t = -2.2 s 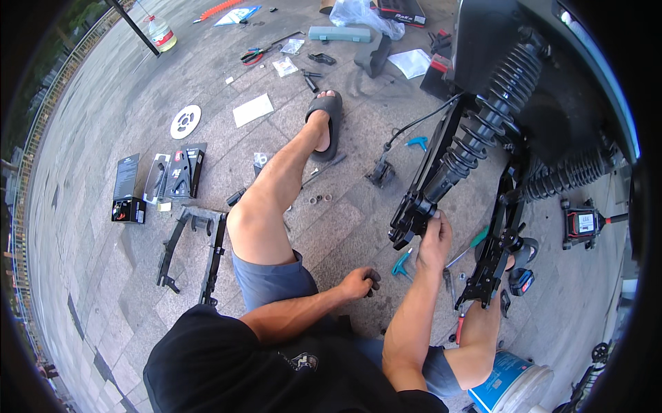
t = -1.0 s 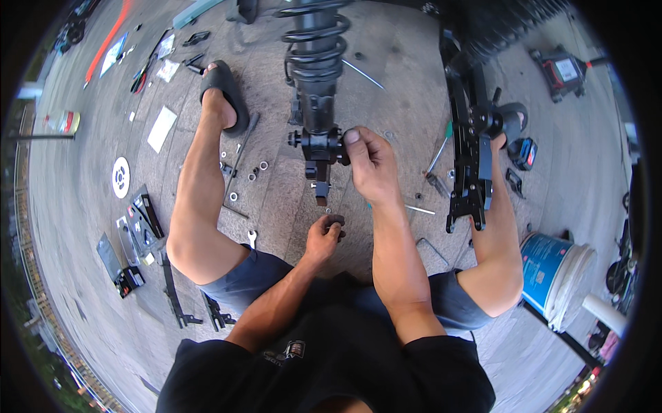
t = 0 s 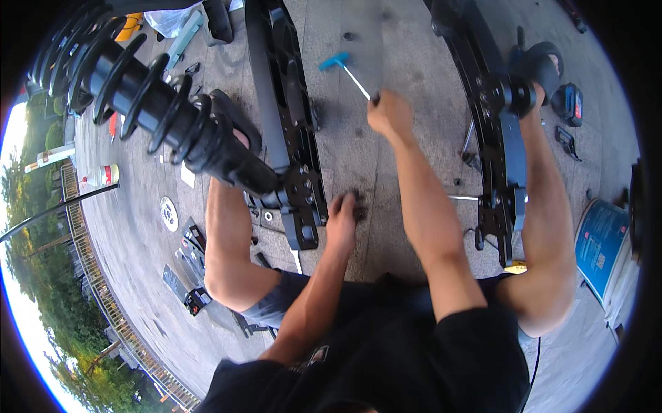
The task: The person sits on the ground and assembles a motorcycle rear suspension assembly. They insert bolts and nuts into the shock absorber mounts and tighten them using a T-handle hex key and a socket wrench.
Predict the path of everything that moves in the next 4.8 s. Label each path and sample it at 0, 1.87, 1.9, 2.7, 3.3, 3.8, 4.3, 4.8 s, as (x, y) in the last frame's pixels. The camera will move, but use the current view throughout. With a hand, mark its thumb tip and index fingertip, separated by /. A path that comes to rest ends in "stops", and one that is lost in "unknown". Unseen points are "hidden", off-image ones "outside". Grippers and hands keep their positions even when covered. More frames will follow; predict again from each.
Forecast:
large blue T-handle hex key: (345, 70) (355, 210) (354, 210) (346, 134) (378, 195) (415, 358) (398, 287) (419, 155)
left hand: (351, 195)/(356, 190) (243, 251)/(224, 223) (263, 277)/(233, 245) (299, 22)/outside (369, 17)/(333, 10) (181, 205)/(197, 182) (216, 195)/(230, 181) (230, 195)/(241, 182)
right hand: (374, 105)/(380, 104) (340, 161)/(326, 155) (338, 157)/(327, 151) (369, 95)/(318, 74) (374, 120)/(350, 94) (376, 199)/(361, 180) (389, 223)/(349, 218) (366, 118)/(355, 127)

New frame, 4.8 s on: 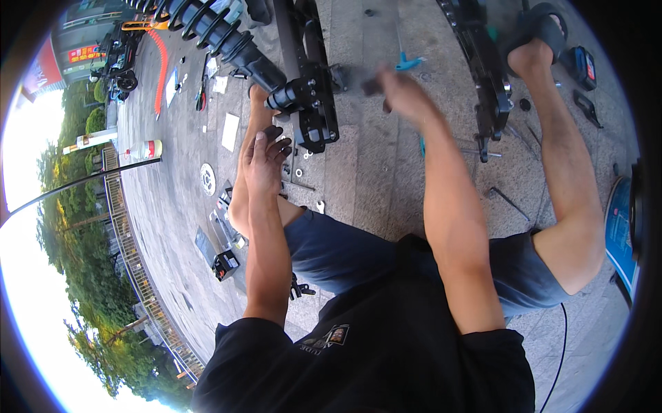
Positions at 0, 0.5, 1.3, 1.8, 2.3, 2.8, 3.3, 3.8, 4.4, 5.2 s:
large blue T-handle hex key: (403, 65) (416, 26) (385, 106) (372, 100) (361, 84) (372, 101) (377, 106) (375, 104) (379, 122) (366, 125)
left hand: (260, 134)/(272, 127) (301, 153)/(304, 145) (345, 146)/(350, 123) (354, 154)/(356, 133) (312, 135)/(312, 122) (302, 132)/(304, 118) (326, 138)/(333, 128) (308, 134)/(315, 124) (255, 85)/(273, 64) (325, 174)/(289, 130)
right hand: (377, 66)/(372, 79) (421, 42)/(424, 24) (387, 95)/(391, 80) (372, 112)/(378, 98) (366, 94)/(369, 84) (366, 100)/(379, 66) (392, 108)/(384, 61) (387, 107)/(377, 65) (342, 95)/(342, 72) (336, 82)/(339, 71)

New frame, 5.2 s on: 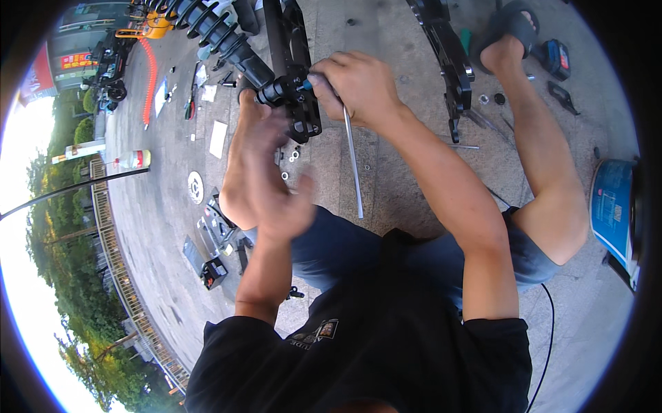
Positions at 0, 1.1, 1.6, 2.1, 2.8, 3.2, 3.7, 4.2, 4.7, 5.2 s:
large blue T-handle hex key: (346, 119) (318, 117) (315, 111) (337, 115) (334, 108) (315, 109) (313, 99) (330, 104) (331, 106) (342, 101)
left hand: (309, 160)/(277, 119) (326, 138)/(315, 122) (314, 130)/(312, 116) (338, 173)/(334, 158) (362, 205)/(349, 186) (350, 200)/(347, 179) (369, 183)/(365, 169) (367, 180)/(369, 182) (361, 167)/(367, 165) (373, 159)/(370, 151)
right hand: (318, 80)/(322, 72) (301, 81)/(320, 85) (302, 79)/(320, 85) (334, 108)/(327, 70) (332, 88)/(327, 78) (315, 92)/(320, 71) (316, 91)/(317, 60) (322, 85)/(317, 71) (324, 94)/(333, 68) (328, 94)/(340, 75)

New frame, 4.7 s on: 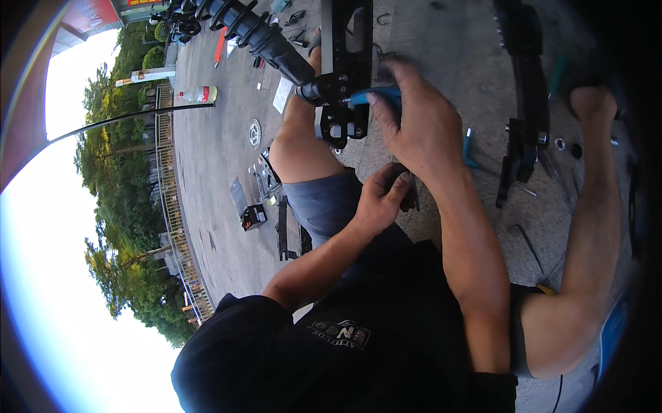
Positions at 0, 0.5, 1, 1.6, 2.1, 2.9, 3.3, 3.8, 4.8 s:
large blue T-handle hex key: (385, 106) (397, 103) (389, 92) (392, 131) (411, 86) (420, 102) (454, 138) (456, 137) (440, 162)
left hand: (405, 176)/(413, 174) (420, 172)/(420, 162) (428, 121)/(428, 113) (361, 150)/(406, 154) (398, 151)/(414, 148) (443, 146)/(446, 123) (444, 160)/(449, 145) (448, 162)/(451, 150) (432, 180)/(432, 168)
right hand: (374, 98)/(392, 67) (377, 100)/(400, 77) (412, 61)/(411, 81) (396, 175)/(380, 151) (444, 62)/(415, 68) (415, 106)/(408, 85) (383, 74)/(386, 67) (383, 79)/(395, 81) (350, 97)/(360, 98)

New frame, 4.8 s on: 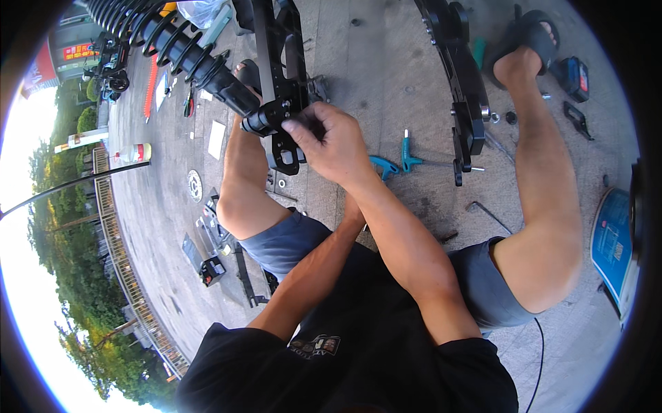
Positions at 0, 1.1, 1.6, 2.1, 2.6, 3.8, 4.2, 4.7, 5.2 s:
small silver bolt: hidden hidden hidden hidden hidden hidden hidden (304, 126) (290, 129)
left hand: (380, 188)/(377, 177) (386, 180)/(382, 176) (390, 178)/(385, 174) (386, 173)/(381, 170) (387, 177)/(383, 174) (360, 159)/(370, 155) (345, 158)/(357, 153) (352, 166)/(350, 160) (352, 171)/(349, 166)
right hand: (292, 124)/(301, 123) (290, 131)/(299, 127) (293, 131)/(300, 130) (297, 129)/(303, 125) (300, 131)/(301, 123) (341, 134)/(352, 137) (354, 157)/(359, 150) (309, 132)/(308, 117) (298, 132)/(297, 120)

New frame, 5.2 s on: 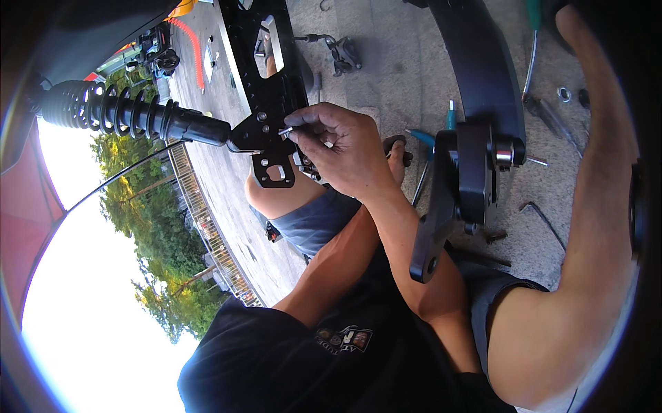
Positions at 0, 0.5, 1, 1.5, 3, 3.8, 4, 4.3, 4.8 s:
large blue T-handle hex key: (427, 155) (427, 155) (427, 155) (427, 155) (446, 137) (343, 117) (348, 117) (350, 113) (313, 98)
small silver bolt: (286, 131) (271, 137) hidden hidden (304, 102) (292, 93) stops
left hand: (394, 145)/(393, 138) (398, 144)/(397, 138) (406, 135)/(405, 129) (407, 131)/(413, 131) (444, 158)/(435, 151) (387, 152)/(371, 137) (367, 154)/(366, 147) (290, 137)/(295, 129) (248, 114)/(264, 102)
right hand: (293, 135)/(289, 121) (277, 148)/(275, 133) (280, 134)/(294, 126) (295, 120)/(310, 114) (300, 104)/(329, 112) (318, 85)/(323, 71) (313, 74)/(321, 67) (313, 63)/(322, 67) (289, 74)/(309, 69)

